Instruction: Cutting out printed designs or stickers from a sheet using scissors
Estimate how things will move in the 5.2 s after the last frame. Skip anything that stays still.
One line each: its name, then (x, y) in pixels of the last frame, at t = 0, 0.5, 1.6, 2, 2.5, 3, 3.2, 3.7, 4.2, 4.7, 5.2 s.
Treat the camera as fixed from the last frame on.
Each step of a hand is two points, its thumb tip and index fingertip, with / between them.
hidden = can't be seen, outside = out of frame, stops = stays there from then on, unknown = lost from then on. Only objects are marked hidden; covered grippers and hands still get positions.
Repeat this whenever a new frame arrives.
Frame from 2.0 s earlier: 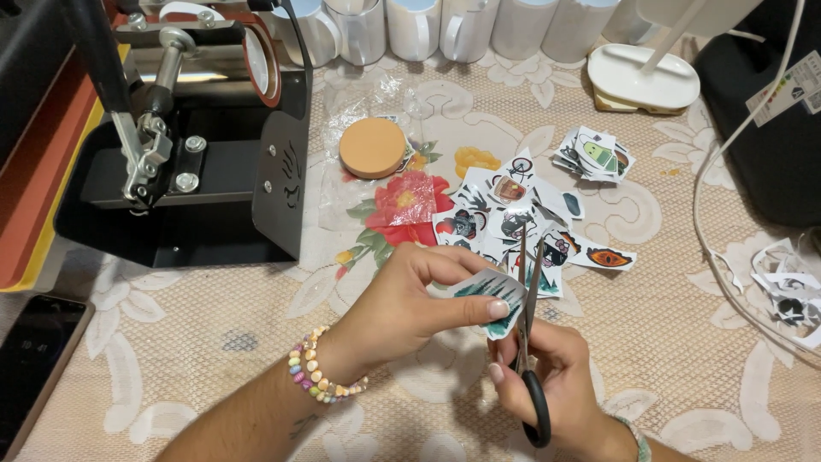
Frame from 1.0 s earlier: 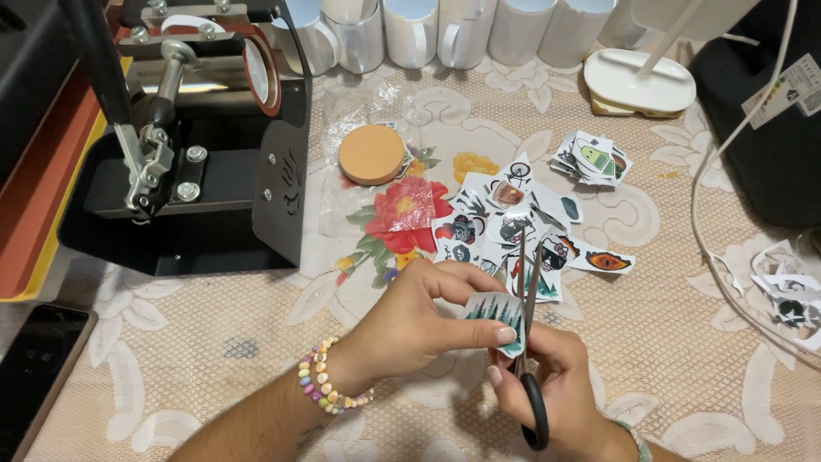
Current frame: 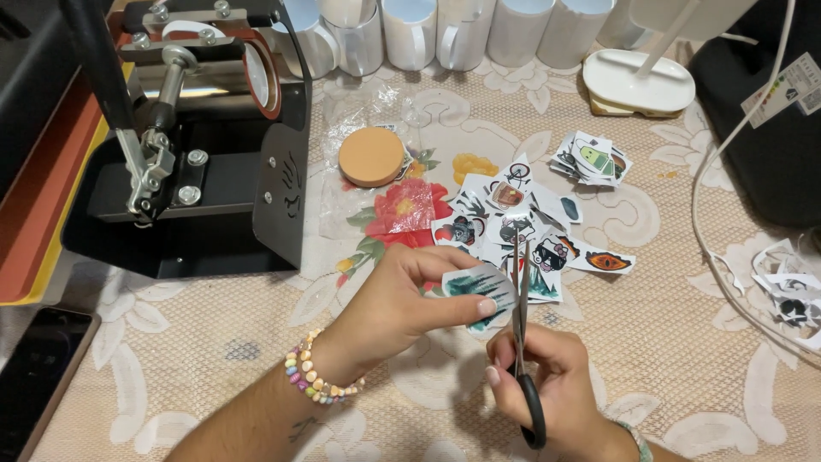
black-handled scissors: (520, 353) (524, 349) (523, 353) (513, 356) (509, 358) (506, 363) (502, 366) (498, 371) (498, 371) (500, 368) (515, 358)
green forest print cutout: (480, 295) (492, 279) (502, 289) (508, 288) (508, 291) (508, 301) (506, 305) (502, 312) (502, 314) (503, 312) (502, 299)
left hand: (492, 307)/(477, 313) (502, 305)/(488, 311) (504, 307)/(483, 322) (494, 301)/(483, 298) (494, 301)/(484, 293) (496, 307)/(482, 305) (497, 310)/(480, 303) (495, 315)/(473, 310) (497, 317)/(473, 313) (498, 318)/(475, 313) (500, 317)/(488, 306)
right hand: (485, 367)/(509, 374) (489, 366)/(514, 374) (490, 374)/(509, 376) (482, 382)/(503, 385) (479, 386)/(501, 388) (476, 390)/(497, 389) (474, 394)/(497, 393) (469, 401)/(490, 401) (469, 399)/(493, 398) (472, 396)/(495, 396) (487, 384)/(507, 383)

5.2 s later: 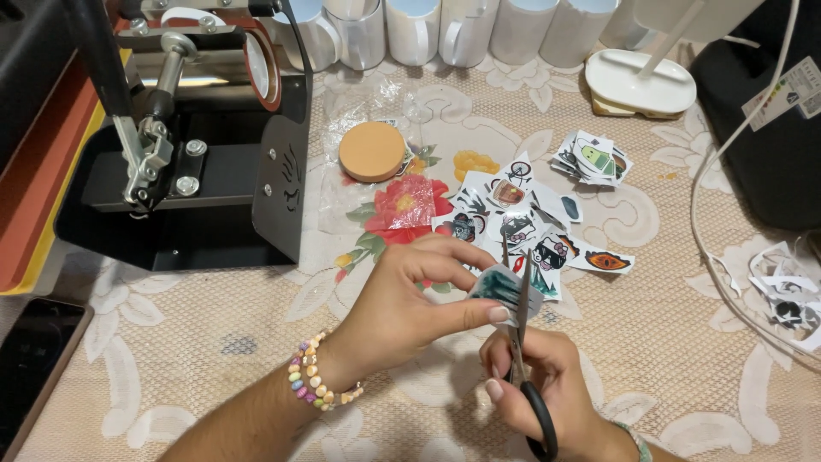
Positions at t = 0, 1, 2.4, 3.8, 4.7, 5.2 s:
green forest print cutout: (505, 295) (490, 320) (493, 284) (494, 298) (499, 307) (497, 313)
left hand: (503, 313)/(492, 302) (521, 362)/(511, 334) (492, 300)/(477, 298) (492, 301)/(483, 297) (501, 318)/(469, 327) (505, 326)/(480, 330)

